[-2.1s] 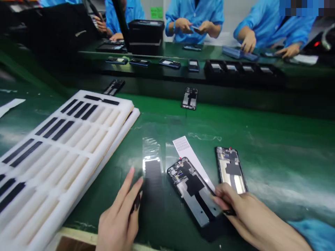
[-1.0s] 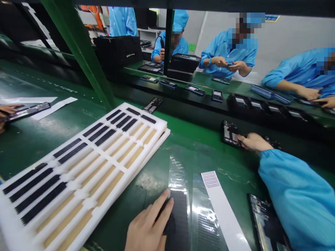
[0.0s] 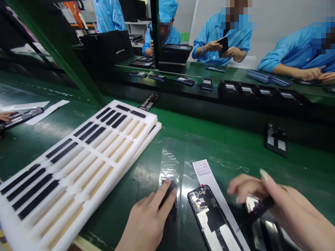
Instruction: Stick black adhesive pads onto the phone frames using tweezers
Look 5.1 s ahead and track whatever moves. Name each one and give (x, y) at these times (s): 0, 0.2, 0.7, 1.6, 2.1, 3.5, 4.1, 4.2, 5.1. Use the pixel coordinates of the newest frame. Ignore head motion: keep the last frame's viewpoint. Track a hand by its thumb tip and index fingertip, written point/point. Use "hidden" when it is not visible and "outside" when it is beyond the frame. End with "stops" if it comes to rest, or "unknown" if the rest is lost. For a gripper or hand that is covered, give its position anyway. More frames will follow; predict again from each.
black tweezers: (256, 211) (216, 175) (194, 173) (223, 190) (219, 198) (228, 160) (224, 170) (224, 170) (218, 164)
small flat black part: hidden hidden hidden (168, 211) (175, 229) hidden hidden hidden hidden
left hand: (153, 212)/(175, 192) (153, 209)/(175, 190) (156, 205)/(175, 189) (172, 200)/(181, 192) (183, 213)/(193, 201) (179, 197)/(197, 182) (177, 194)/(198, 181) (178, 194)/(198, 180) (183, 191)/(198, 180)
right hand: (256, 175)/(244, 208) (218, 146)/(208, 172) (185, 170)/(186, 176) (216, 180)/(201, 172) (214, 186)/(196, 180) (223, 155)/(218, 164) (217, 172)/(209, 171) (217, 172)/(209, 172) (212, 162)/(201, 164)

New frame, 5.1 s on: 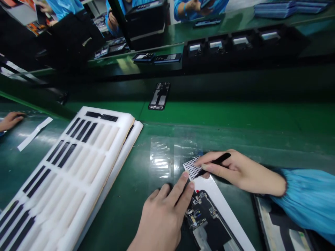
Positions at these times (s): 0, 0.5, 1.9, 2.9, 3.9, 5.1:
black tweezers: (213, 165) (228, 192) (221, 206) (211, 207) (210, 198) (207, 127)
small flat black part: hidden (178, 208) (154, 196) hidden hidden hidden
left hand: (173, 204)/(192, 186) (183, 204)/(195, 193) (160, 185)/(167, 177) (172, 247)/(186, 216) (175, 244)/(185, 214) (167, 161)/(180, 148)
right hand: (202, 166)/(192, 167) (215, 189)/(203, 189) (209, 210)/(201, 217) (198, 205)/(200, 220) (201, 195)/(206, 220) (201, 119)/(201, 126)

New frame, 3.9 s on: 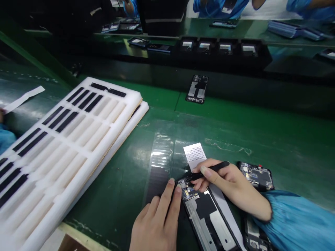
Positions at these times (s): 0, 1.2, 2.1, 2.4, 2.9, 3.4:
black tweezers: (208, 172) (213, 114) (218, 114) (217, 117) (218, 122) (215, 125)
left hand: (167, 212)/(178, 189) (168, 142)/(182, 133) (182, 137)/(195, 130) (196, 136)/(199, 135) (201, 138)/(206, 140) (201, 136)/(205, 140)
right hand: (200, 168)/(200, 190) (211, 104)/(206, 115) (216, 105)/(206, 118) (216, 106)/(201, 111) (214, 117)/(201, 127) (211, 121)/(197, 123)

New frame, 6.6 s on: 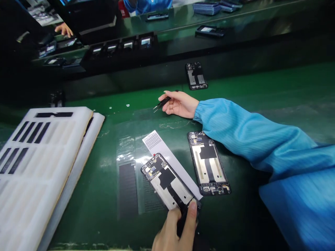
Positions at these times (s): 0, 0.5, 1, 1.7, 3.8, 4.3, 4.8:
black phone frame with silver plate: (196, 75) (196, 75) (196, 75) (196, 75) (207, 59) (186, 123) (169, 174)
black tweezers: (163, 102) (162, 102) (162, 102) (188, 112) hidden hidden hidden
right hand: (164, 90)/(160, 100) (164, 91)/(160, 100) (164, 91)/(160, 101) (173, 112)/(167, 118) (213, 65)/(218, 76) unknown

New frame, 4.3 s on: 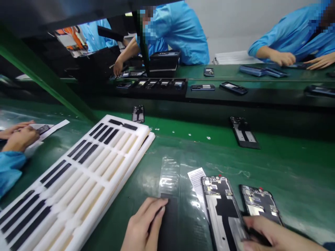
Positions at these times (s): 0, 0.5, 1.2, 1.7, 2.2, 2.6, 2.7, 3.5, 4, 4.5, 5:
black phone frame with silver plate: (251, 177) (218, 222) stops
black tweezers: hidden hidden (191, 187) (197, 188) (202, 212) (200, 211) (200, 210) (201, 213) (223, 153) (217, 148) (215, 143)
small flat black part: hidden (166, 207) (167, 211) (158, 213) (170, 234) (172, 237) (172, 237) (171, 241) (144, 207) hidden hidden
left hand: (162, 212)/(170, 203) (160, 221)/(175, 206) (161, 223)/(175, 204) (161, 220)/(172, 204) (178, 227)/(186, 210) (178, 230)/(186, 212) (177, 230)/(186, 212) (174, 229)/(185, 211) (151, 205)/(156, 194) (174, 186)/(190, 173) (177, 165)/(193, 153)

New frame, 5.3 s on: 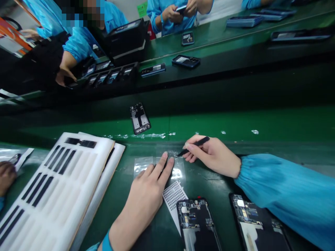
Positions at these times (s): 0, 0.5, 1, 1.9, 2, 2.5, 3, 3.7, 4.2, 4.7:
black tweezers: (193, 147) (194, 148) (191, 164) (191, 165) (191, 166) (195, 149) (192, 167) (190, 185) (194, 189) (194, 194)
small flat black part: hidden (159, 180) (172, 189) (174, 193) (174, 193) (157, 188) hidden hidden hidden hidden
left hand: (150, 181)/(171, 159) (163, 178)/(169, 169) (178, 184)/(186, 194) (176, 185)/(191, 187) (176, 187)/(192, 187) (161, 181)/(171, 170) (142, 243)/(166, 215) (158, 242)/(187, 214) (155, 248)/(179, 212) (155, 247)/(178, 210)
right hand: (184, 146)/(184, 149) (186, 148)/(182, 150) (184, 166)/(178, 168) (185, 168)/(179, 170) (185, 168)/(180, 171) (193, 141)/(188, 149) (183, 169)/(182, 172) (180, 194)/(181, 186) (188, 195)/(187, 197) (188, 203)/(185, 204)

